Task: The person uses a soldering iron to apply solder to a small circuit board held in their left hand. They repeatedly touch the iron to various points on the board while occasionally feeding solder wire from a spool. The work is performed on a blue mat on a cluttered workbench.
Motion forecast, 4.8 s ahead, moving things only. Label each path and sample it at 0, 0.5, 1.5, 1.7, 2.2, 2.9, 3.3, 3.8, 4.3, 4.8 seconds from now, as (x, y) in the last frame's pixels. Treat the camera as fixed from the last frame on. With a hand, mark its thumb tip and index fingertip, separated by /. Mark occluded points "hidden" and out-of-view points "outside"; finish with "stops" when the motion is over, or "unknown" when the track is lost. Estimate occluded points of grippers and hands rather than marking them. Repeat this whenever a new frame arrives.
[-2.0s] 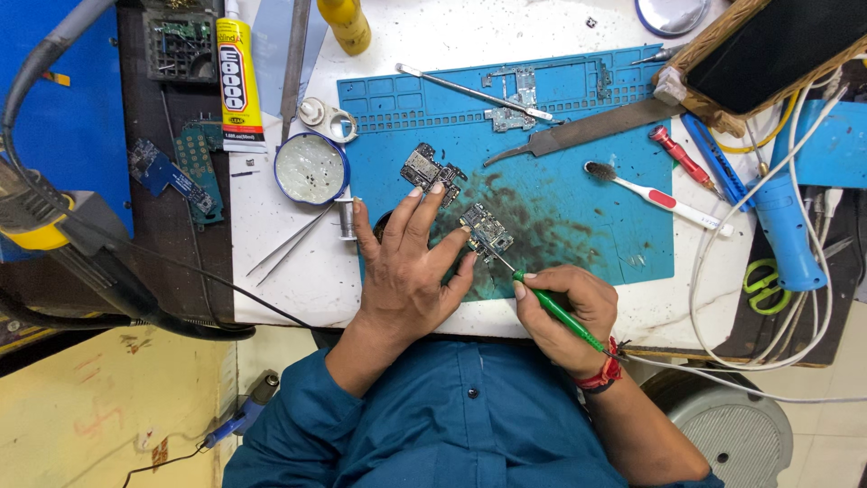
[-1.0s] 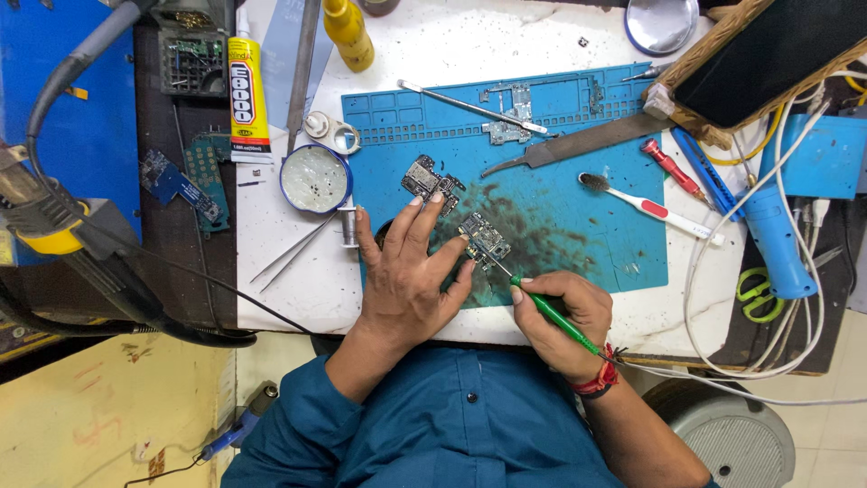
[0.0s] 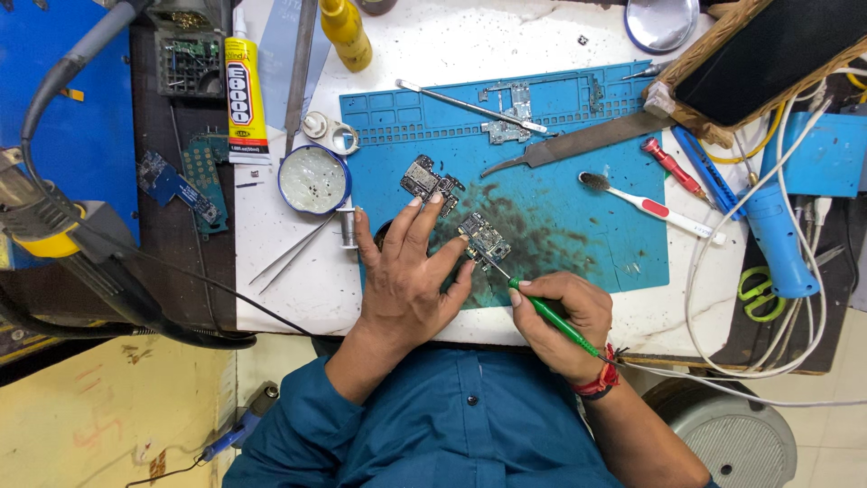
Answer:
green-handled probe: (539, 305) (541, 303) (542, 305) (543, 305) (543, 305) (542, 304) (540, 302) (540, 302) (569, 319) (791, 343)
left hand: (470, 265)/(461, 242) (470, 265)/(461, 242) (470, 265)/(461, 242) (470, 265)/(461, 242) (470, 265)/(461, 242) (470, 263)/(461, 241) (468, 263)/(460, 241) (469, 262)/(461, 240) (467, 270)/(458, 245) (470, 288)/(460, 258)
right hand: (517, 291)/(526, 286) (518, 292)/(526, 287) (520, 290)/(529, 287) (521, 292)/(530, 287) (520, 292)/(530, 288) (519, 289)/(528, 285) (518, 289)/(525, 284) (518, 289)/(526, 284) (541, 293)/(551, 286) (763, 288)/(771, 292)

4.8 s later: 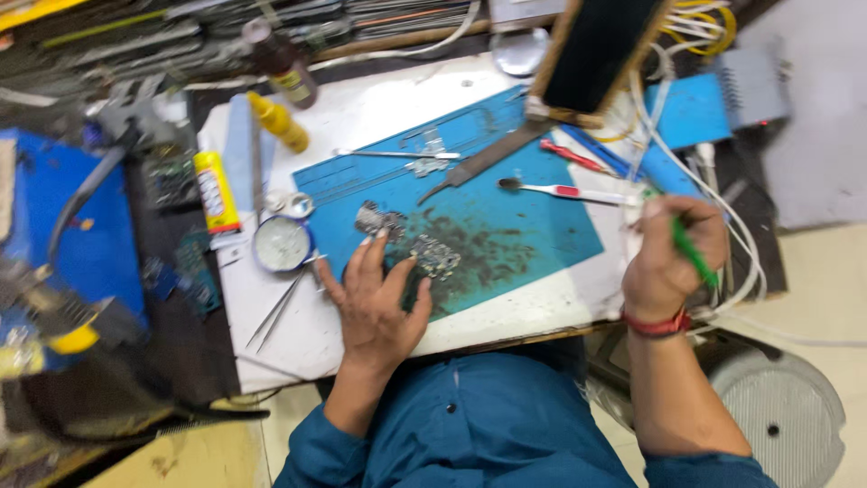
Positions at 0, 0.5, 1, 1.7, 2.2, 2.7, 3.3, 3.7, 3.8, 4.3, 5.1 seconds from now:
green-handled probe: (680, 236) (823, 107) (797, 79) (775, 89) stops
gray soldering iron: (108, 163) (108, 163) (108, 163) (83, 180) (427, 269) (532, 255) (489, 287) (483, 289) stops
left hand: (425, 285)/(410, 262) (423, 281)/(406, 259) (420, 283)/(402, 260) (57, 196)/(46, 181) (442, 331)/(454, 315) (446, 431)/(467, 409) (422, 280)/(395, 253) stops
right hand: (654, 204)/(663, 206) (833, 100)/(827, 89) (814, 65)/(782, 79) (629, 201)/(676, 167) (454, 300)/(463, 274) (508, 245)/(505, 231) (458, 279)/(463, 268) (457, 282)/(463, 275) stops

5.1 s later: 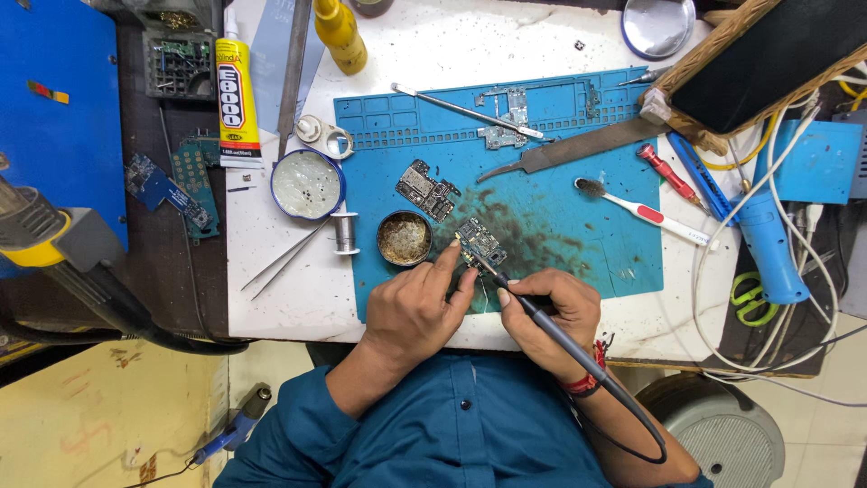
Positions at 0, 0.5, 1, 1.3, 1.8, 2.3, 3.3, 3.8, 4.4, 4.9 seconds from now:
gray soldering iron: (535, 313) (537, 314) (542, 312) (578, 311) (589, 320) (540, 318) stops
left hand: (473, 275)/(455, 241) (472, 274)/(456, 243) (469, 275)/(455, 245) (468, 280)/(455, 251) (473, 285)/(458, 261) (472, 278)/(462, 249) stops
right hand: (506, 293)/(516, 287) (506, 292)/(515, 287) (512, 290)/(521, 282) (546, 284)/(558, 278) (557, 293)/(567, 284) (506, 295)/(517, 292) stops

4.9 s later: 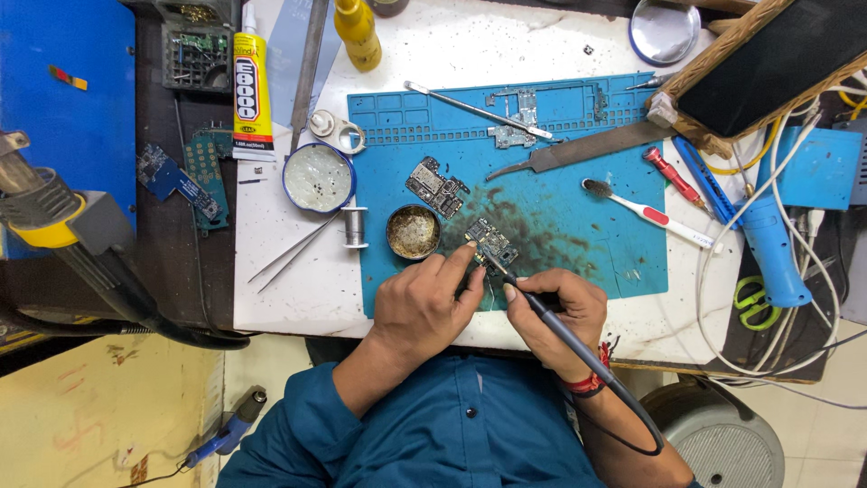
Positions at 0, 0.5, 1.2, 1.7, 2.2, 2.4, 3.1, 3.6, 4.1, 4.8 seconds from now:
right hand: (510, 290)/(521, 287) (509, 290)/(520, 286) (525, 277)/(533, 259) (507, 285)/(517, 262) (527, 284)/(533, 272) (518, 286)/(527, 281) (513, 282)/(520, 275) stops

